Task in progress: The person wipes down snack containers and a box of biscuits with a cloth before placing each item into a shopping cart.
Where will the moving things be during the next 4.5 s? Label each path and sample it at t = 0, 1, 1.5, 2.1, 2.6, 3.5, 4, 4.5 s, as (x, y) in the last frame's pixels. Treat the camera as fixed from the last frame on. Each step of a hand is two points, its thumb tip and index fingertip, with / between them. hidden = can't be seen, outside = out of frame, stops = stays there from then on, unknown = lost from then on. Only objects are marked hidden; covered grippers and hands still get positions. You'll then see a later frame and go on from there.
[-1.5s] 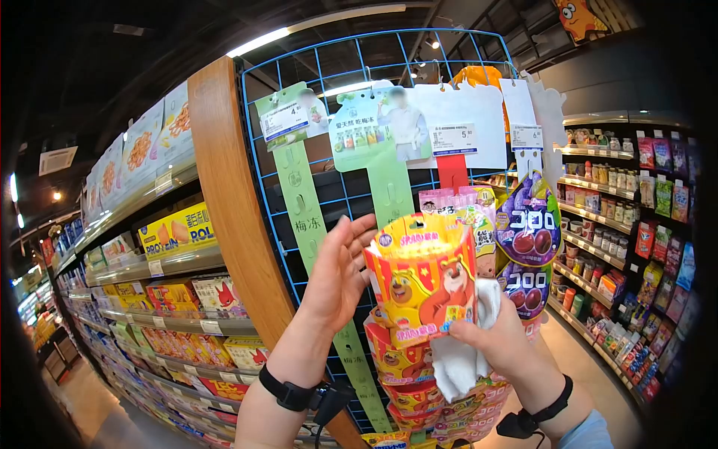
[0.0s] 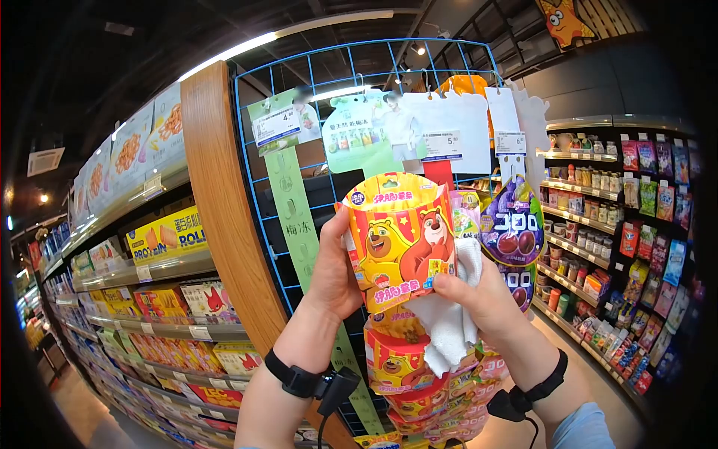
white cloth: (451, 323) (462, 323) (465, 324) (466, 323) (486, 343) outside outside (503, 441)
red bear snack pack: (397, 241) (402, 246) (405, 246) (416, 235) (466, 253) (454, 444) (466, 445) (471, 436)
right hand: (434, 281)/(429, 249) (446, 271)/(434, 247) (449, 273)/(438, 248) (460, 269)/(446, 248) (504, 291)/(482, 262) outside/(472, 436) outside/(486, 438) outside/(490, 431)

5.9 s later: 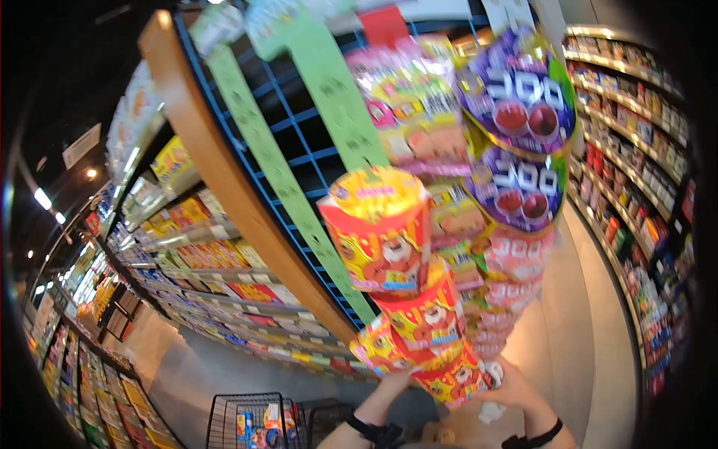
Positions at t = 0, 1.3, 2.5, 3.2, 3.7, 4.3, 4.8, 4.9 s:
white cloth: (491, 387) (484, 392) (471, 392) (456, 394) (409, 405) (314, 409) (316, 395) (311, 394)
red bear snack pack: (454, 379) (446, 384) (438, 385) (411, 351) stops
red bear snack pack with price label: (278, 421) (278, 421) (278, 421) (278, 421) (278, 421) (278, 421) (264, 413) (258, 412)
left hand: (417, 359)/(412, 345) (427, 352)/(425, 346) (428, 357)/(427, 347) (398, 367)/(365, 339) (340, 394)/(342, 392) (262, 431)/(266, 436) (264, 413)/(266, 415) (261, 416)/(257, 418)
right hand: (473, 397)/(480, 363) (463, 408)/(475, 381) (452, 408)/(462, 382) (451, 391)/(458, 374) (407, 403)/(403, 392) (312, 404)/(307, 396) (313, 388)/(314, 381) (308, 388)/(310, 380)

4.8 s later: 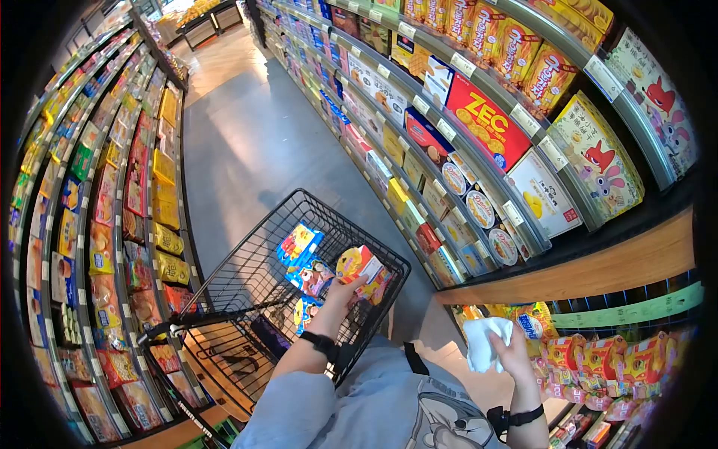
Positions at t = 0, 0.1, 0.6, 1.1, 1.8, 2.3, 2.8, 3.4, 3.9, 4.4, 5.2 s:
white cloth: (485, 341) (485, 339) (489, 306) (579, 338) (585, 379) outside hidden hidden hidden hidden hidden
red bear snack pack with price label: (361, 271) (353, 264) (419, 309) (522, 333) (556, 337) (634, 368) hidden hidden hidden hidden hidden
left hand: (368, 277)/(360, 273) (360, 279)/(346, 270) (438, 331)/(437, 293) (511, 359)/(534, 330) (567, 325)/(574, 325) (646, 400)/(651, 356) unknown
right hand: (492, 335)/(493, 321) (492, 333)/(493, 319) (463, 358)/(466, 323) (559, 361)/(570, 338) (560, 409)/(573, 395) outside/(607, 448) unknown

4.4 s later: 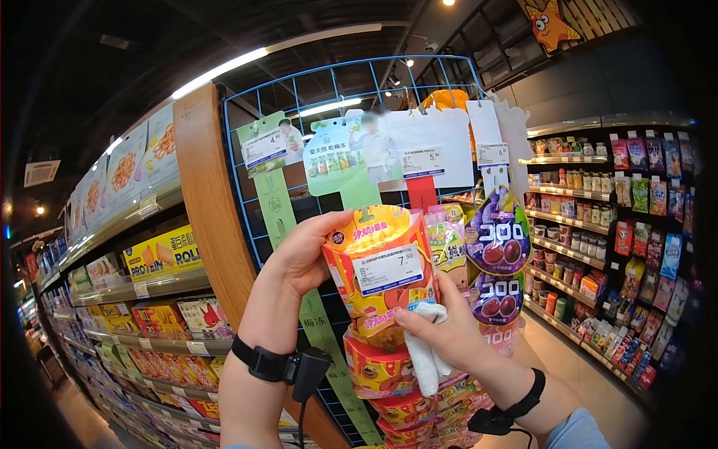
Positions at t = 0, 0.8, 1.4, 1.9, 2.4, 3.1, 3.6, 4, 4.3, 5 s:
white cloth: (426, 348) (455, 358) (443, 390) (443, 413) outside outside outside outside outside outside
left hand: (348, 210)/(366, 219) (338, 330)/(306, 292) (393, 376)/(355, 344) (375, 393)/(336, 360) outside unknown
right hand: (399, 316)/(415, 272) (447, 339)/(457, 299) (432, 375)/(440, 340) (436, 401)/(439, 369) outside outside outside outside outside outside

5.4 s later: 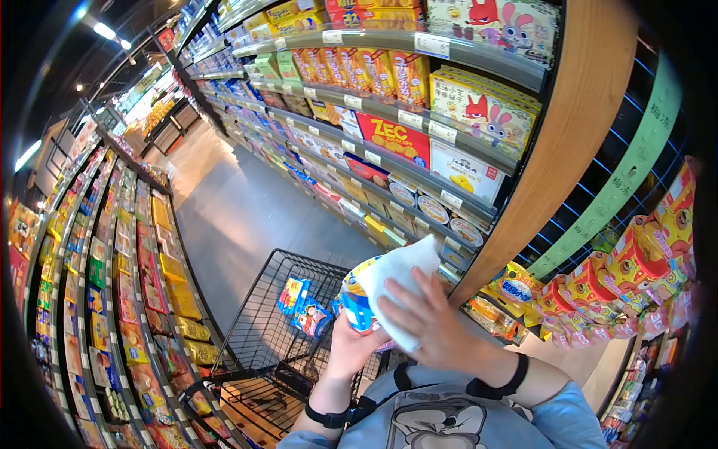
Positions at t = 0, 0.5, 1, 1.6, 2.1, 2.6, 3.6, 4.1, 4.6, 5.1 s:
white cloth: (398, 286) (390, 302) (395, 314) (431, 279) (448, 359) (494, 324) (566, 381) (557, 357) (542, 356) (536, 333)
blue cartoon snack pack: (361, 301) (351, 290) (346, 282) (384, 287) (422, 300) (416, 274) (570, 322) (566, 287) (553, 288) (553, 267)
left hand: (388, 325)/(373, 296) (328, 302)/(356, 287) (310, 290)/(350, 272) (391, 311)/(390, 290) (406, 330)/(410, 300) (433, 316)/(417, 284) (573, 217)/(578, 218) (571, 236)/(575, 244) (568, 240)/(575, 245) (559, 252)/(562, 228)
right hand: (400, 336)/(385, 300) (400, 351)/(379, 329) (413, 343)/(391, 328) (427, 322)/(426, 277) (463, 290)/(429, 294) (517, 314)/(494, 293) (568, 362)/(583, 337) (561, 331)/(576, 306) (544, 330)/(560, 305) (545, 305)/(557, 286)

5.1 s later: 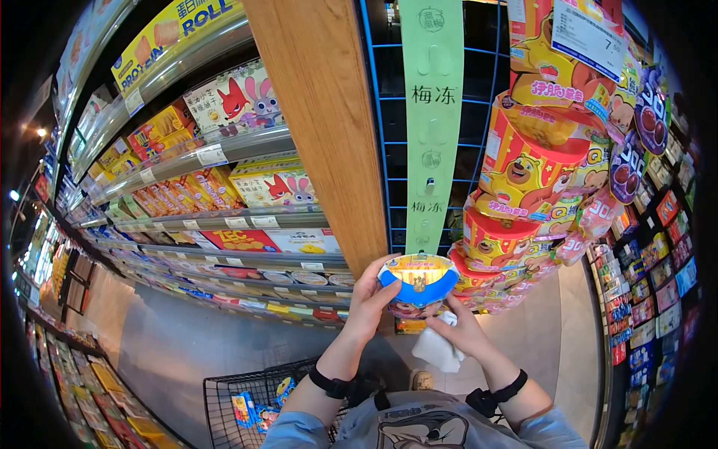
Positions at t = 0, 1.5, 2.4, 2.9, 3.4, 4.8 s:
white cloth: (439, 347) (309, 358) (254, 384) (304, 362) (305, 329) (290, 343)
blue cartoon snack pack: (418, 285) (421, 265) stops
blue cartoon snack pack: (287, 391) (286, 397) (277, 379) (300, 383) (279, 365) (268, 364)
left hand: (402, 283)/(398, 255) (288, 399)/(293, 400) (299, 400)/(268, 386) (321, 399)/(291, 378) (286, 381)/(275, 367) (254, 375)/(270, 361)
right hand: (429, 323)/(437, 295) (305, 340)/(303, 339) (278, 412)/(246, 387) (319, 391)/(290, 372) (330, 347)/(309, 323) (318, 368)/(291, 346)

